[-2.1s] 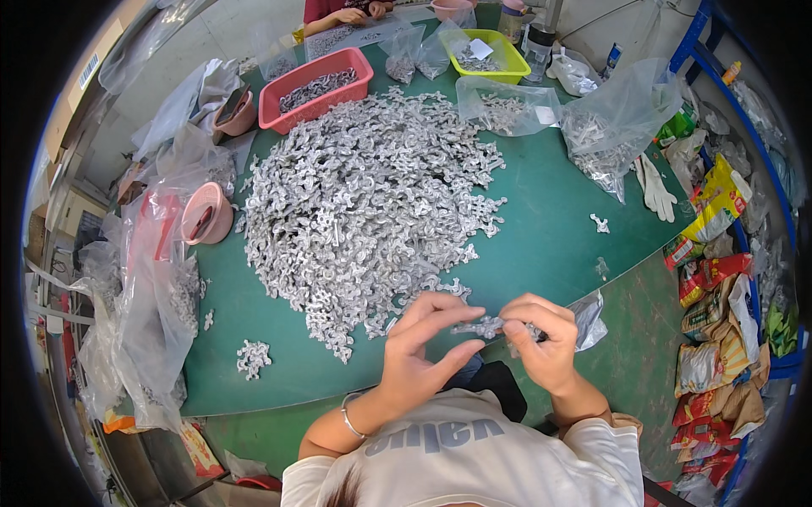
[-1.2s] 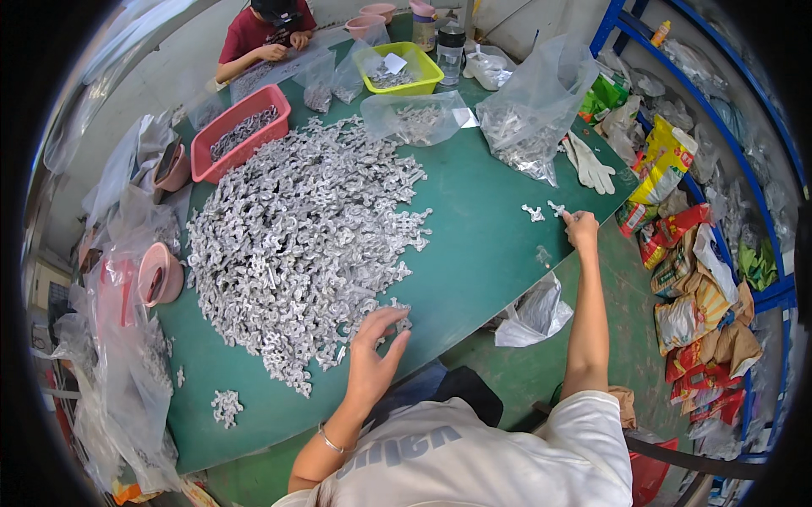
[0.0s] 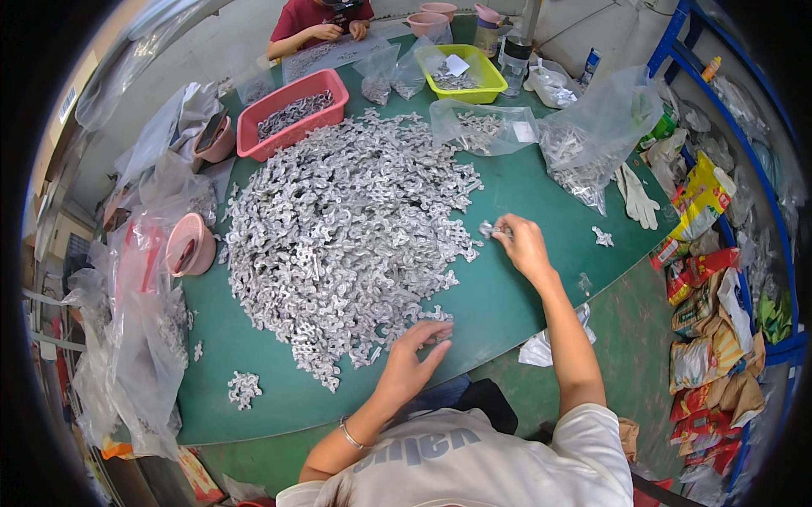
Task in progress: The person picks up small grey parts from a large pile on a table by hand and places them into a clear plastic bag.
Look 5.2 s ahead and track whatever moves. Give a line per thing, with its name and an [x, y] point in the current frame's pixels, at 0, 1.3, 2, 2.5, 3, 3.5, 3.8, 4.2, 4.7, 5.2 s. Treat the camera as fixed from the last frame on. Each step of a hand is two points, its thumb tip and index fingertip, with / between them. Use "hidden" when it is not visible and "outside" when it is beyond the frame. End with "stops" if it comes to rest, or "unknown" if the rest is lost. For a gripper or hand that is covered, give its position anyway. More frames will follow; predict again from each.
handful of grey parts: hidden [529, 350] [521, 289] [516, 262] [509, 330] [521, 347] [503, 322] [503, 325] [502, 329] [497, 357]
small grey metal part: [488, 229] [472, 346] [584, 238] stops
small grey metal part: hidden hidden hidden [476, 259] [452, 340] [453, 359] [411, 346] [261, 382] [251, 388] [251, 388]
small grey metal part: hidden hidden hidden hidden [466, 264] [466, 264] [466, 264] [472, 260] [463, 323] [448, 360]
left hand: [446, 346]/[449, 327] [449, 356]/[449, 339] [430, 339]/[431, 318] [432, 339]/[435, 319] [440, 333]/[448, 320] [440, 345]/[450, 333] [403, 342]/[407, 335] [254, 380]/[253, 379] [415, 355]/[410, 320] [432, 367]/[433, 348]
right hand: [496, 235]/[497, 226] [492, 355]/[493, 333] [553, 246]/[557, 233] [497, 255]/[498, 256] [486, 321]/[480, 320] [488, 353]/[484, 337] [478, 325]/[474, 309] [479, 270]/[484, 258] [479, 317]/[476, 326] [472, 346]/[470, 363]

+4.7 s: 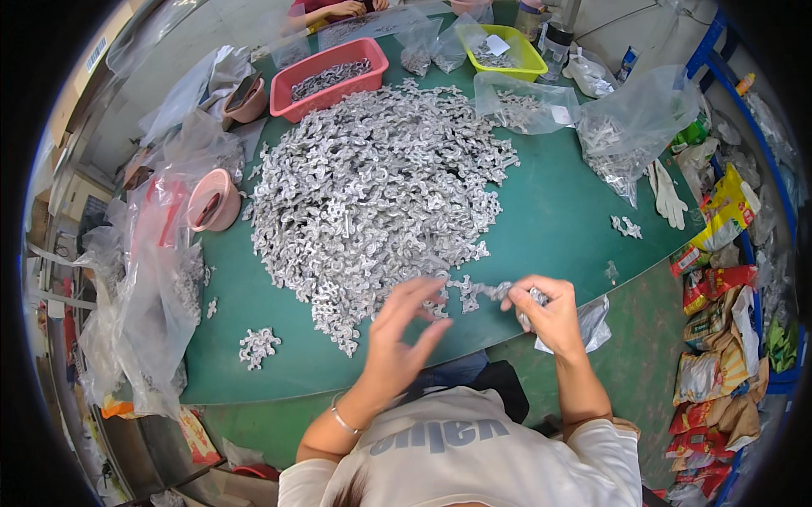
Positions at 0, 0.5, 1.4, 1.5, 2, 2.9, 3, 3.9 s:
handful of grey parts: [533, 304] [529, 330] [534, 339] [534, 339] [521, 305] [524, 327] stops
small grey metal part: [497, 292] [485, 324] [490, 335] [490, 335] [410, 309] hidden hidden hidden
left hand: [443, 322]/[443, 285] [461, 334]/[465, 314] [464, 346]/[468, 326] [465, 347]/[467, 328] [400, 322]/[397, 308] [454, 343]/[444, 316] [454, 343]/[446, 316] [457, 348]/[464, 343]
right hand: [511, 290]/[507, 299] [505, 316]/[500, 335] [511, 326]/[506, 336] [511, 326]/[507, 336] [499, 295]/[492, 295] [498, 320]/[489, 317] [499, 320]/[490, 316] [505, 319]/[501, 325]

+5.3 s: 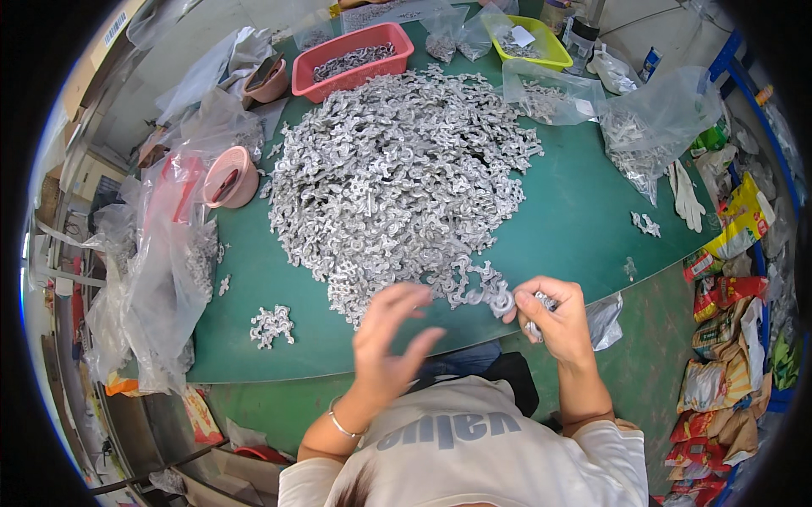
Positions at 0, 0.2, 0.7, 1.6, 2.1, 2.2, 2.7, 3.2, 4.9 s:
clear plastic bag of grey parts: [552, 95] [552, 95] [552, 95] [552, 95] [552, 95] [552, 95] [538, 99] [538, 109] [552, 114]
handful of grey parts: [540, 308] [539, 319] [544, 322] [549, 317] [568, 258] [582, 237] [599, 137] hidden hidden
small grey metal part: [496, 299] [498, 317] [502, 320] [507, 315] [537, 246] [553, 223] hidden hidden hidden
left hand: [433, 326]/[426, 292] [469, 329]/[474, 318] [470, 324]/[477, 317] [471, 319]/[486, 312] [474, 292]/[482, 275] [468, 292]/[476, 276] [456, 284]/[464, 273] [467, 288]/[475, 277] unknown
right hand: [521, 290]/[512, 301] [515, 306]/[508, 316] [521, 305]/[516, 315] [528, 301]/[524, 308] [553, 242]/[550, 245] [570, 221]/[567, 225] [583, 118]/[579, 114] [539, 150]/[539, 142] [575, 155]/[573, 149]

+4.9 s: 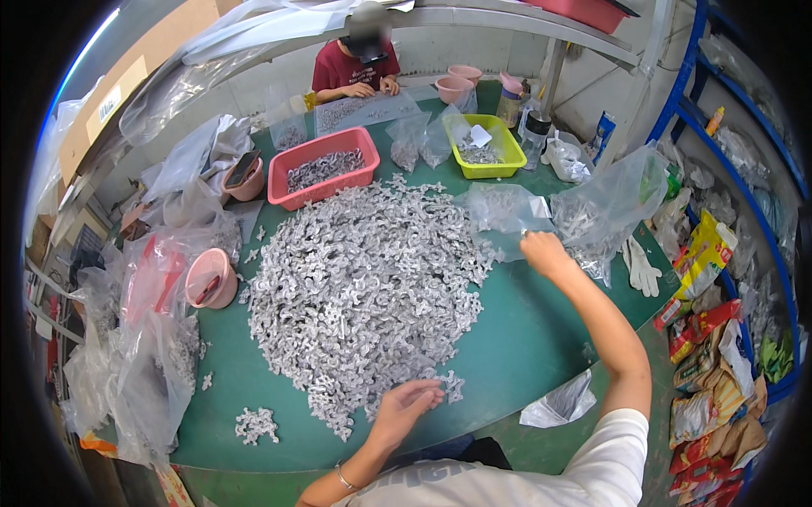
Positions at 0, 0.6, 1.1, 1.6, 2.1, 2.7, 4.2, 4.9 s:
clear plastic bag of grey parts: [507, 218] [505, 157] [538, 164] [540, 186] [550, 188] stops
handful of grey parts: hidden hidden hidden hidden hidden [507, 345] [514, 418] [514, 423]
small grey metal part: hidden hidden hidden hidden hidden [488, 328] [475, 418] [477, 421]
right hand: [530, 256]/[528, 250] [542, 126]/[539, 132] [562, 91]/[558, 96] [554, 149]/[558, 142] [498, 265]/[494, 249] [491, 343]/[488, 336] [496, 407]/[493, 414] [500, 410]/[498, 420]

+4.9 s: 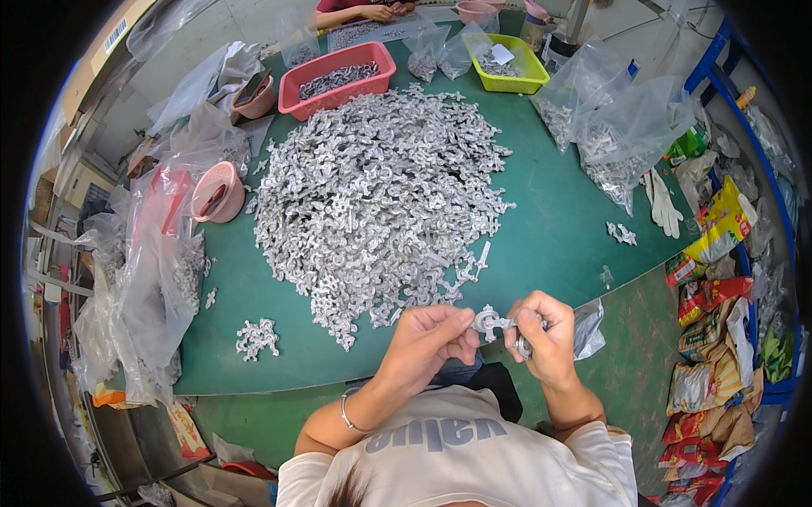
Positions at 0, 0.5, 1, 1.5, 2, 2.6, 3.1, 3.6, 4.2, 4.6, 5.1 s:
handful of grey parts: [533, 330] [526, 325] [534, 338] [558, 363] [559, 373] [559, 376] [556, 377] [555, 375] [512, 327] [508, 312] [503, 293]
small grey metal part: [491, 323] [485, 315] [495, 322] [525, 344] [529, 352] [528, 352] [526, 353] [524, 350] [471, 305] [261, 329] [256, 334]
small grey metal part: hidden hidden hidden hidden hidden hidden hidden hidden hidden [474, 263] [470, 288]
left hand: [463, 311]/[472, 329] [457, 309]/[472, 316] [465, 312]/[482, 322] [500, 315]/[511, 335] [505, 320]/[510, 346] [509, 316]/[507, 347] [510, 317]/[504, 347] [508, 316]/[505, 343] [450, 293]/[458, 306] [262, 322]/[269, 334] [387, 323]/[378, 300]
right hand: [518, 311]/[514, 325] [508, 308]/[507, 322] [519, 323]/[519, 335] [530, 372]/[541, 357] [516, 391]/[539, 365] [512, 397]/[538, 369] [510, 395]/[535, 371] [516, 390]/[535, 368] [510, 286]/[496, 297] [471, 271]/[479, 253] [487, 283]/[493, 286]

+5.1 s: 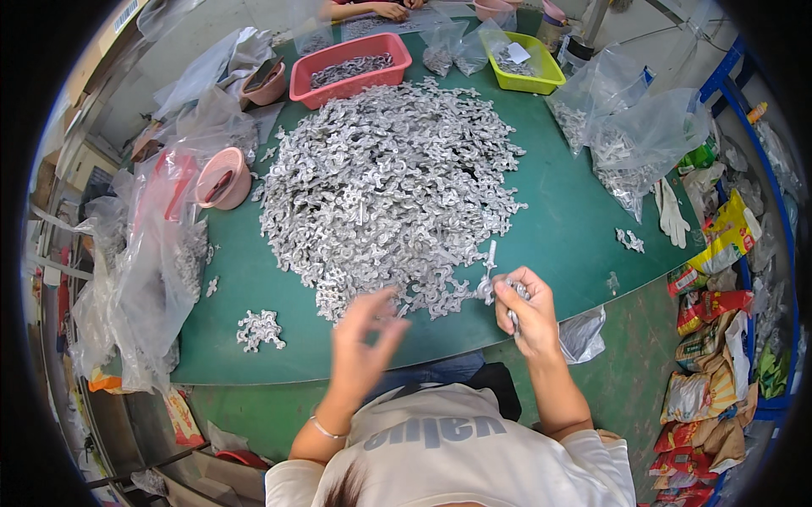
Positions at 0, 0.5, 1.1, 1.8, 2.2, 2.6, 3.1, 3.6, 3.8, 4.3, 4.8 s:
handful of grey parts: [515, 295] [534, 331] [525, 279] [504, 319] [521, 343] [533, 350] [536, 357] [541, 367] [542, 372] [530, 357] [533, 317]
small grey metal part: [488, 290] [493, 325] [355, 307] [285, 349] stops
small grey metal part: hidden hidden hidden [476, 302] [484, 328] [487, 336] [490, 342] [496, 347] [499, 351] [496, 342] [531, 305]
left hand: [396, 320]/[389, 296] [467, 331]/[471, 312] [335, 318]/[332, 306] [445, 328]/[446, 288] [464, 337]/[471, 312] [465, 344]/[470, 323] [467, 349]/[474, 329] [473, 353]/[480, 331] [472, 351]/[481, 327] [476, 327]/[473, 339] [448, 309]/[460, 315]
right hand: [500, 285]/[506, 288] [504, 325]/[509, 309] [501, 275]/[502, 262] [487, 314]/[491, 300] [490, 342]/[499, 323] [493, 350]/[503, 331] [495, 358]/[508, 339] [495, 366]/[514, 343] [495, 370]/[516, 350] [507, 348]/[510, 355] [549, 289]/[539, 303]

